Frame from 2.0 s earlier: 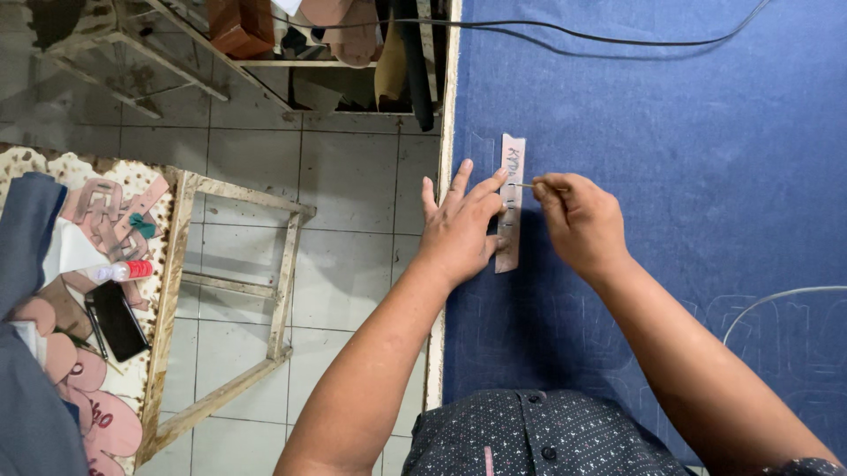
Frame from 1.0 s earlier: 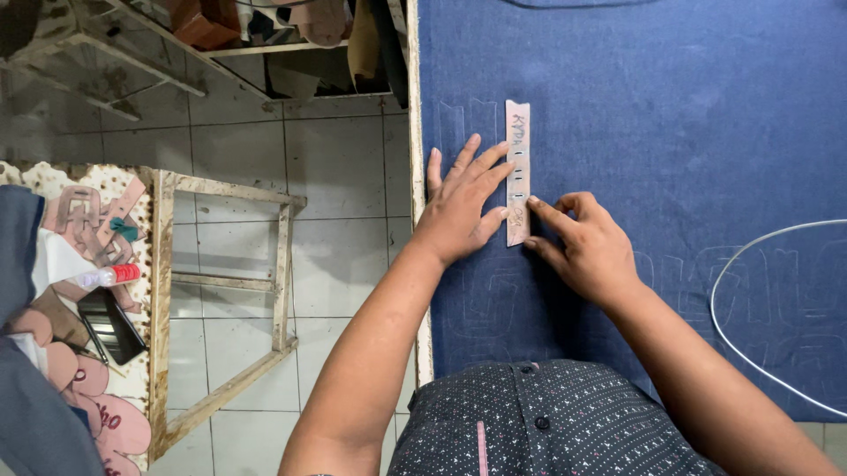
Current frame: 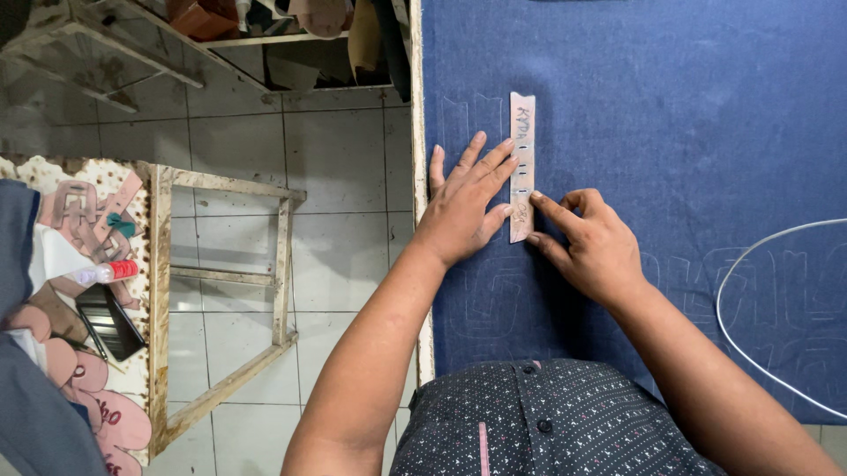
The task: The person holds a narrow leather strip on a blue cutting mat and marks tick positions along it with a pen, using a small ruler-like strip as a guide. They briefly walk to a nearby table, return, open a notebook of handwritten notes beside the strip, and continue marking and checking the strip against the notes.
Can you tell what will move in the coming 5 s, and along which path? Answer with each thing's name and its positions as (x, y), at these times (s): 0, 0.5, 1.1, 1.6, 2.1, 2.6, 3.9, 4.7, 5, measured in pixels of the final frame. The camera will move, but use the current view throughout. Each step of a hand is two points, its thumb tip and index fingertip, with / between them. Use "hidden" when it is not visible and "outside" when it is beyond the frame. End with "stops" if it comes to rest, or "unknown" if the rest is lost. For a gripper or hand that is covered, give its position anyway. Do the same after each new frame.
thin gold marking pen: hidden hidden (537, 145) (537, 116) (536, 89) (538, 219) (549, 190) (529, 175) (538, 165)
left hand: (505, 213)/(515, 161) (515, 230)/(523, 175) (536, 218)/(511, 167) (527, 226)/(526, 192) (524, 216)/(523, 195) (504, 215)/(515, 189) (517, 212)/(523, 164) (513, 206)/(509, 186) (512, 209)/(506, 190)
right hand: (532, 240)/(535, 196) (535, 241)/(535, 198) (543, 151)/(541, 145) (519, 121)/(519, 123) (542, 84)/(543, 85) (549, 228)/(547, 219) (547, 188)/(552, 186) (537, 180)/(541, 176) (543, 169)/(545, 164)

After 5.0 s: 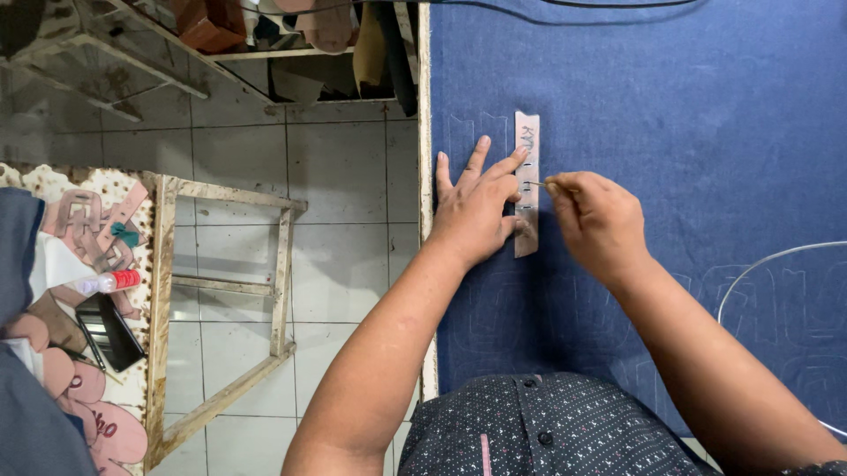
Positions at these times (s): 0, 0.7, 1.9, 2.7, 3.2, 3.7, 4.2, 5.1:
pink slotted template strip: (527, 184) (528, 186) (542, 195) (571, 194) (577, 194) (572, 194) stops
thin gold marking pen: (545, 184) (576, 169) hidden hidden hidden hidden hidden hidden
left hand: (518, 225)/(513, 206) (521, 229)/(516, 205) (530, 248)/(514, 195) (562, 256)/(560, 193) (551, 235)/(562, 192) (544, 228)/(561, 196) (557, 237)/(561, 193) (559, 251)/(565, 195)
right hand: (550, 187)/(552, 182) (586, 172)/(580, 167) (634, 277)/(642, 248) (624, 271)/(628, 244) (584, 266)/(587, 218) (578, 264)/(587, 211) stops

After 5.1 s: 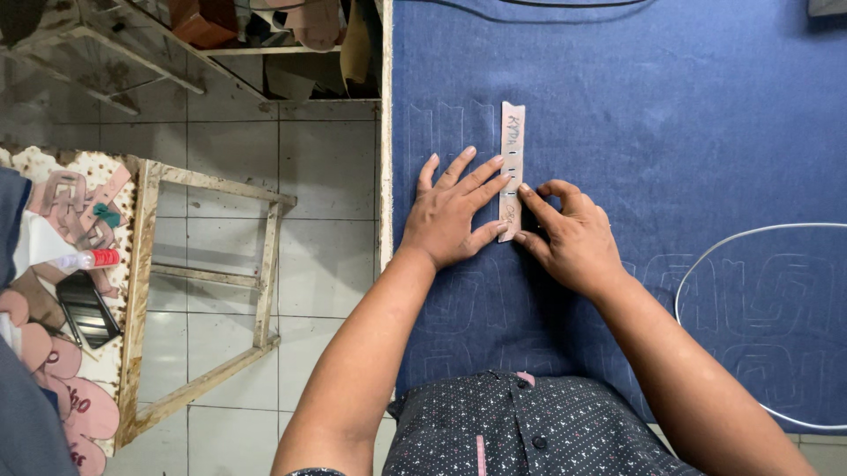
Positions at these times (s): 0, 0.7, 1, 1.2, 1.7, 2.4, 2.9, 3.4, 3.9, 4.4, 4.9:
thin gold marking pen: hidden (500, 175) (500, 176) (502, 116) (524, 96) (531, 232) (513, 239) (509, 179) (520, 193) (528, 197) (521, 191)
left hand: (502, 230)/(507, 177) (526, 223)/(518, 198) (525, 204)/(508, 196) (519, 217)/(513, 197) (518, 203)/(516, 192) (501, 219)/(512, 166) (501, 221)/(506, 179) (496, 177)/(506, 175) (503, 210)/(497, 181) stops
right hand: (519, 238)/(523, 189) (503, 158)/(505, 156) (503, 159)/(502, 159) (505, 103)/(506, 102) (527, 87)/(529, 88) (539, 242)/(537, 235) (521, 253)/(517, 242) (516, 188)/(515, 183) (521, 202)/(523, 195) (520, 198)/(518, 192) (522, 192)/(521, 185)

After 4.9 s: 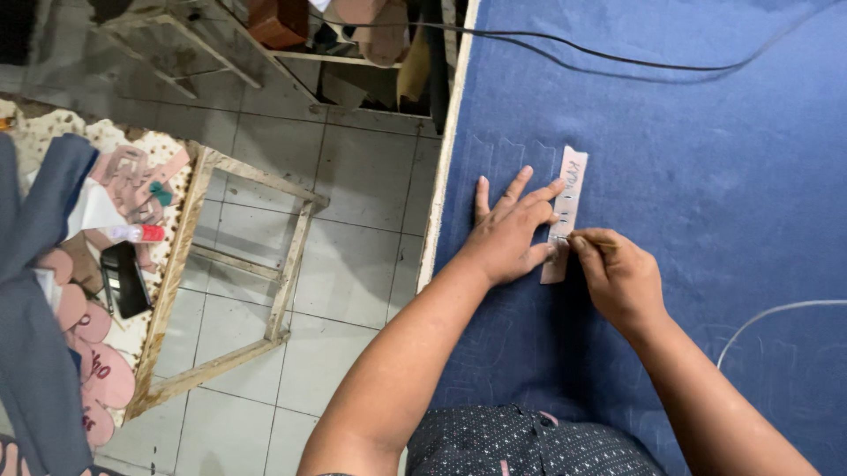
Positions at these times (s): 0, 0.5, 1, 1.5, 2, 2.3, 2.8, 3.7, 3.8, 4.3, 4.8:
pink slotted template strip: (565, 216) (566, 214) (565, 213) (562, 210) (557, 205) (560, 192) (556, 196) (550, 200) (551, 202) (551, 204) (553, 213)
thin gold marking pen: (577, 239) (603, 230) (599, 221) (580, 199) (611, 198) (592, 188) (573, 186) (571, 151) stops
left hand: (551, 251)/(552, 225) (552, 252)/(554, 226) (551, 250)/(552, 224) (551, 249)/(552, 217) (546, 249)/(541, 225) (551, 246)/(541, 223) (545, 243)/(544, 202) (536, 223)/(540, 194) (537, 223)/(541, 191) (538, 224)/(542, 190) (535, 219)/(535, 182)
right hand: (579, 240)/(578, 233) (593, 227)/(589, 221) (587, 218)/(587, 213) (588, 199)/(589, 195) (589, 192)/(587, 187) (573, 178)/(576, 175) (554, 183)/(559, 164) (552, 180)/(555, 159) (552, 179)/(555, 160) (552, 180)/(556, 162) (549, 193)/(556, 169)

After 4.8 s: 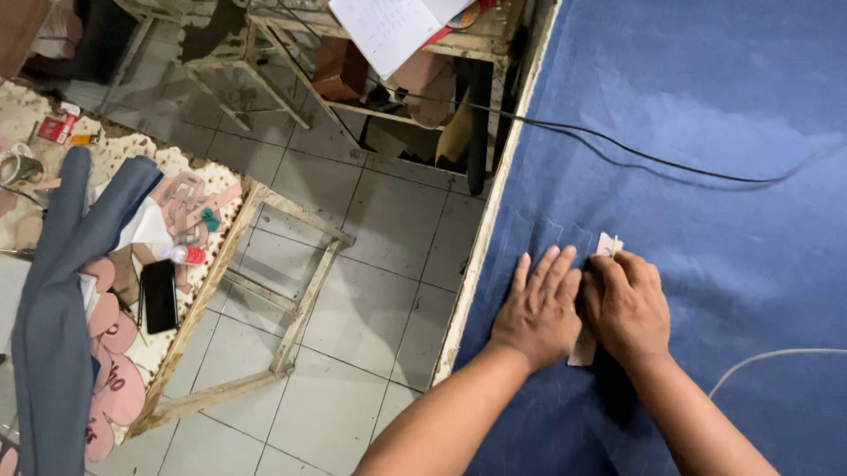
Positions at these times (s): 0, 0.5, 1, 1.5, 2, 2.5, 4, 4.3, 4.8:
pink slotted template strip: (590, 300) (604, 320) (661, 367) (659, 361) (648, 355) (643, 321) (644, 313) stops
thin gold marking pen: (614, 247) (614, 284) (721, 385) (667, 393) (659, 390) (658, 357) (662, 354) (672, 346) (689, 330)
left hand: (571, 302)/(574, 266) (579, 314)/(578, 272) (594, 324)/(595, 278) (590, 325)/(599, 291) (621, 376)/(638, 319) (618, 348)/(637, 308) (620, 335)/(638, 302) (608, 324)/(638, 302) (625, 352)/(644, 311)
right hand: (588, 279)/(597, 258) (595, 312)/(599, 286) (694, 368)/(706, 352) (639, 424)/(671, 367) (646, 429)/(661, 356) (638, 390)/(658, 326) (635, 384)/(657, 319) unknown

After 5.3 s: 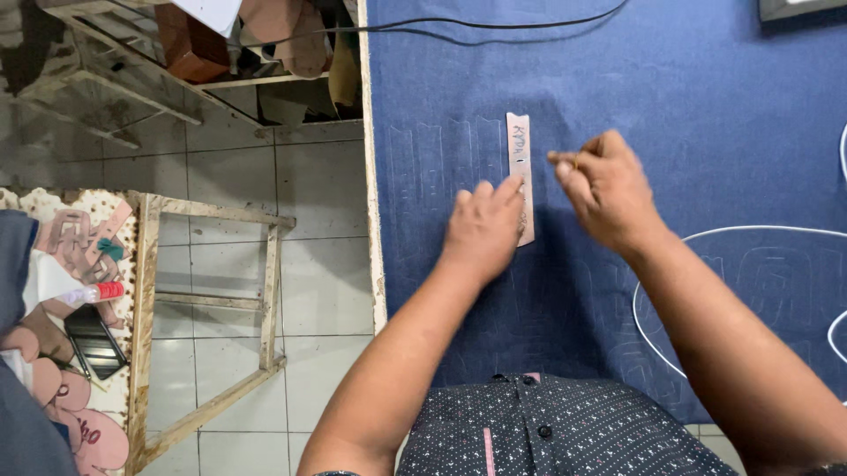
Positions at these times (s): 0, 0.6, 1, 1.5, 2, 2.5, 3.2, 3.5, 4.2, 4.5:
thin gold marking pen: (566, 159) (509, 196) (505, 114) (528, 109) (539, 210) (536, 245) (520, 187) (552, 198) (541, 178) (533, 173)
left hand: (518, 218)/(522, 195) (527, 238)/(520, 221) (523, 224)/(523, 202) (521, 218)/(518, 199) (513, 216)/(517, 183) (516, 229)/(516, 184) (504, 201)/(514, 184) (516, 217)/(506, 189) stops
right hand: (559, 172)/(553, 157) (511, 189)/(509, 185) (510, 105)/(510, 106) (535, 104)/(532, 104) (542, 220)/(542, 217) (540, 256)/(537, 246) (528, 195)/(526, 187) (545, 198)/(547, 192) (534, 183)/(534, 176) (533, 177)/(532, 170)

